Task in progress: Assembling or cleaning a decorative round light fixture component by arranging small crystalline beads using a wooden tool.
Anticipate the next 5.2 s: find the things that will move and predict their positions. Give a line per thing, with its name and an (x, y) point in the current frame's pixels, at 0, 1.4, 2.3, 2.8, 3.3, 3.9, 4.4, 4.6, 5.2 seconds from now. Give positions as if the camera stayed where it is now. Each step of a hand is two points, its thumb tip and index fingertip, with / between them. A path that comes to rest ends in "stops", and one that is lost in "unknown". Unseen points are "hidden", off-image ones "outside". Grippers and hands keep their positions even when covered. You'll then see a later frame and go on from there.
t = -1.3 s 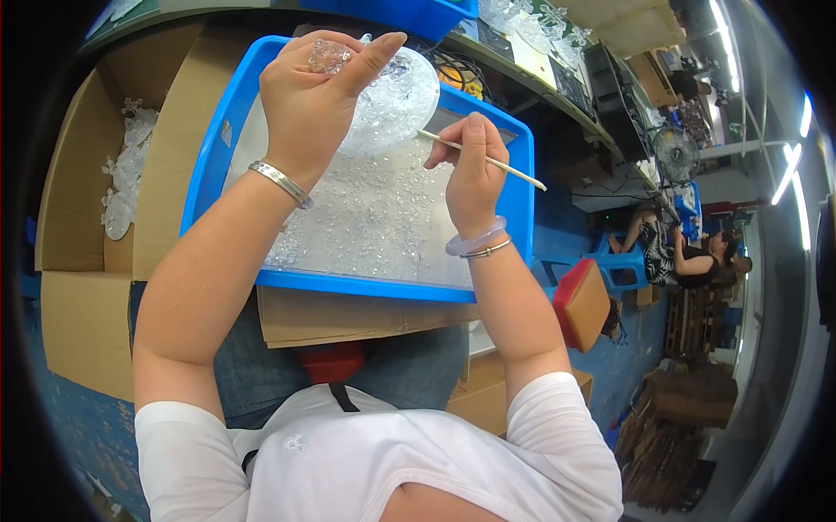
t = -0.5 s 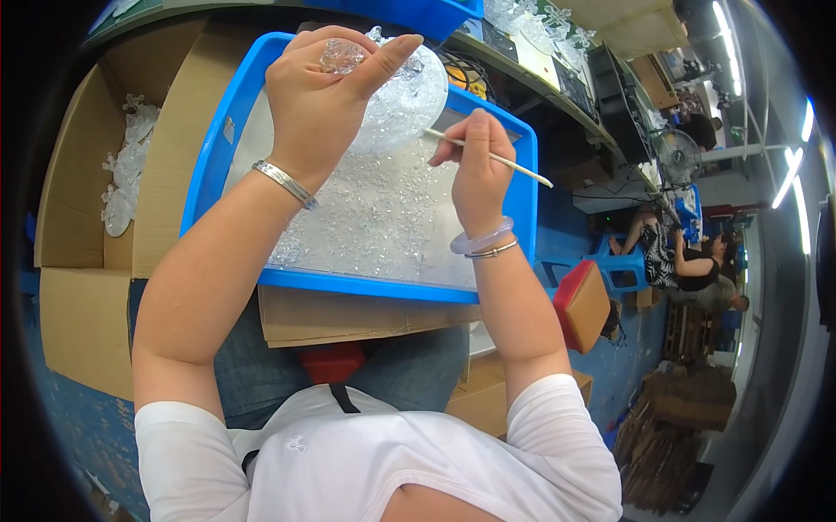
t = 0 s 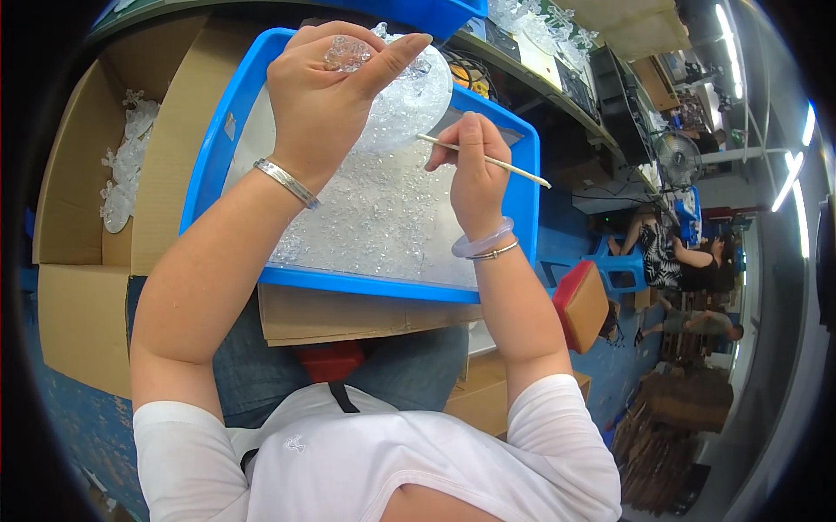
clear crystal ornament with round base: (395, 89) (389, 79) (440, 125) (431, 127) (429, 135) (429, 130) (422, 112) (459, 129) (467, 128)
thin wooden stick: (483, 159) (511, 162) (524, 148) (539, 141) (529, 138) (526, 142) (528, 141) (545, 159) (555, 155)
left hand: (420, 57)/(388, 64) (402, 32)/(375, 44) (453, 155)/(478, 40) (429, 109)/(439, 87) (416, 133)/(435, 115) (414, 131)/(421, 113) (425, 110)/(423, 86) (440, 191)/(405, 141) (459, 265)/(480, 208)
right hand: (473, 119)/(446, 143) (486, 122)/(457, 151) (503, 109)/(484, 100) (543, 107)/(508, 109) (535, 104)/(493, 128) (520, 105)/(485, 138) (525, 105)/(492, 146) (553, 120)/(513, 150) (565, 118)/(510, 149)

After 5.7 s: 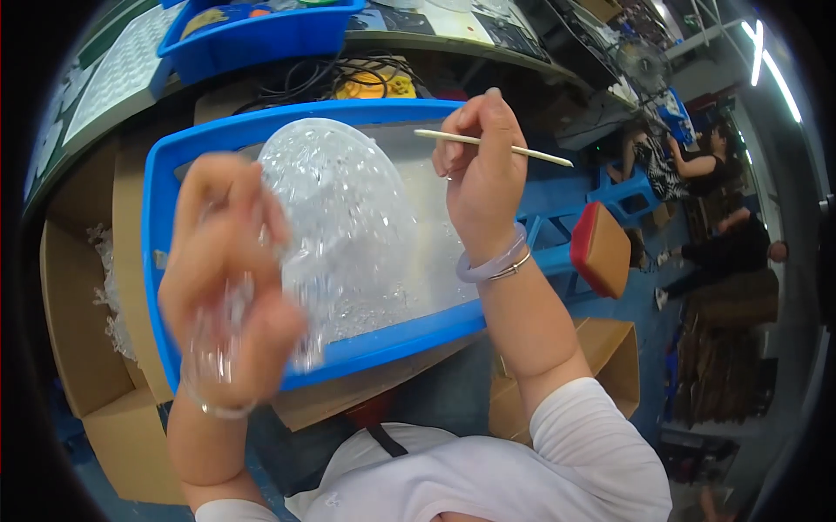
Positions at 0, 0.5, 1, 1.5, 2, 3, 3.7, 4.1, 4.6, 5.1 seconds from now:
clear crystal ornament with round base: (320, 224) (296, 202) (289, 198) (287, 197) (291, 195) (281, 186) (277, 190) (259, 186) (255, 187) (247, 185)
thin wooden stick: (494, 145) (463, 149) (455, 153) (465, 150) (477, 150) (470, 137) (449, 152) (430, 166) (424, 174) (417, 177)
left hand: (291, 297)/(255, 280) (282, 214)/(280, 172) (273, 226)/(272, 187) (273, 228)/(270, 197) (268, 223)/(274, 186) (270, 207)/(270, 184) (252, 193)/(250, 163) (225, 186)/(220, 156) (223, 184)/(219, 151) (202, 162)/(196, 143)
right hand: (501, 93)/(462, 132) (439, 101)/(417, 156) (438, 101)/(420, 159) (447, 103)/(420, 157) (460, 100)/(434, 148) (454, 91)/(425, 138) (418, 114)/(404, 159) (396, 130)/(391, 173) (378, 146)/(379, 180) (385, 140)/(379, 184)

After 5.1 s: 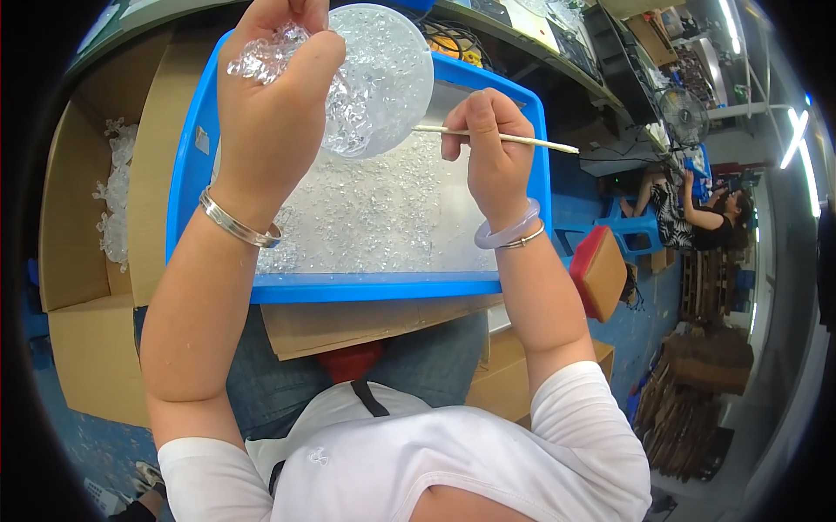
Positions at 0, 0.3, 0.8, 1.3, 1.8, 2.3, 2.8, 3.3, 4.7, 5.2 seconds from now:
clear crystal ornament with round base: (359, 81) (350, 81) (341, 84) (330, 89) (342, 91) stops
thin wooden stick: (495, 136) (480, 141) (484, 143) (474, 147) (480, 143) (493, 139) (482, 139) (478, 140) (491, 138) (488, 136)
left hand: (326, 45)/(327, 26) (330, 27)/(329, 10) (289, 24)/(282, 14) (278, 15)/(266, 17) (281, 16)/(268, 16) (276, 18)/(262, 19) (295, 23)/(288, 13) (296, 25)/(288, 13) (308, 23)/(294, 16) (313, 17)/(298, 14)
right hand: (480, 96)/(458, 132) (448, 106)/(439, 137) (462, 103)/(442, 133) (435, 113)/(426, 147) (451, 105)/(440, 141) (469, 99)/(452, 138) (458, 101)/(440, 126) (453, 104)/(437, 131) (483, 97)/(456, 131) (477, 93)/(452, 129)

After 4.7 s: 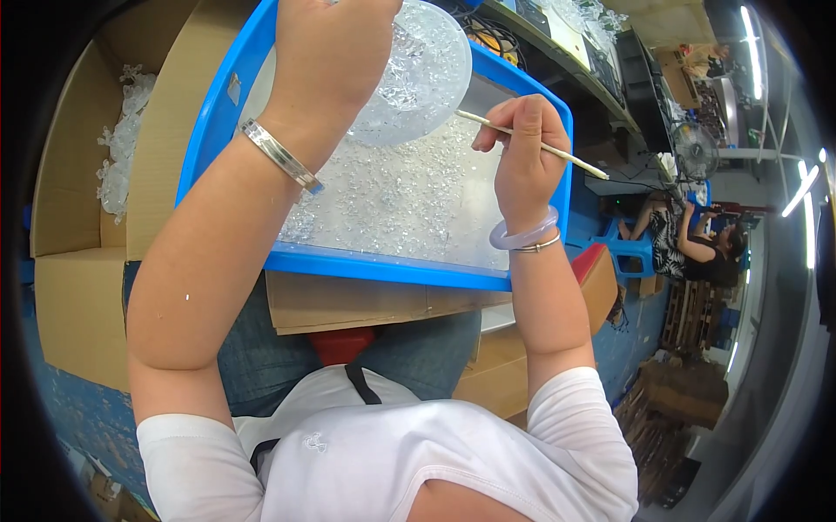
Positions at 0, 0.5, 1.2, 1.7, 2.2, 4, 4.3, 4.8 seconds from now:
clear crystal ornament with round base: (400, 70) (404, 71) (432, 76) (432, 69) (433, 67) (434, 73) (465, 94) (447, 103)
thin wooden stick: (533, 141) (530, 139) (550, 131) (546, 137) (546, 136) (525, 142) (557, 135) (582, 132)
left hand: outside outside (445, 35)/(435, 20) (427, 44)/(435, 25) (430, 46)/(436, 29) outside (509, 53)/outside (465, 34)/(446, 28)
right hand: (534, 101)/(499, 128) (527, 96)/(494, 125) (567, 101)/(524, 106) (561, 104)/(516, 116) (555, 102)/(513, 116) (509, 95)/(472, 94) (546, 88)/(519, 78) (614, 109)/(567, 114)

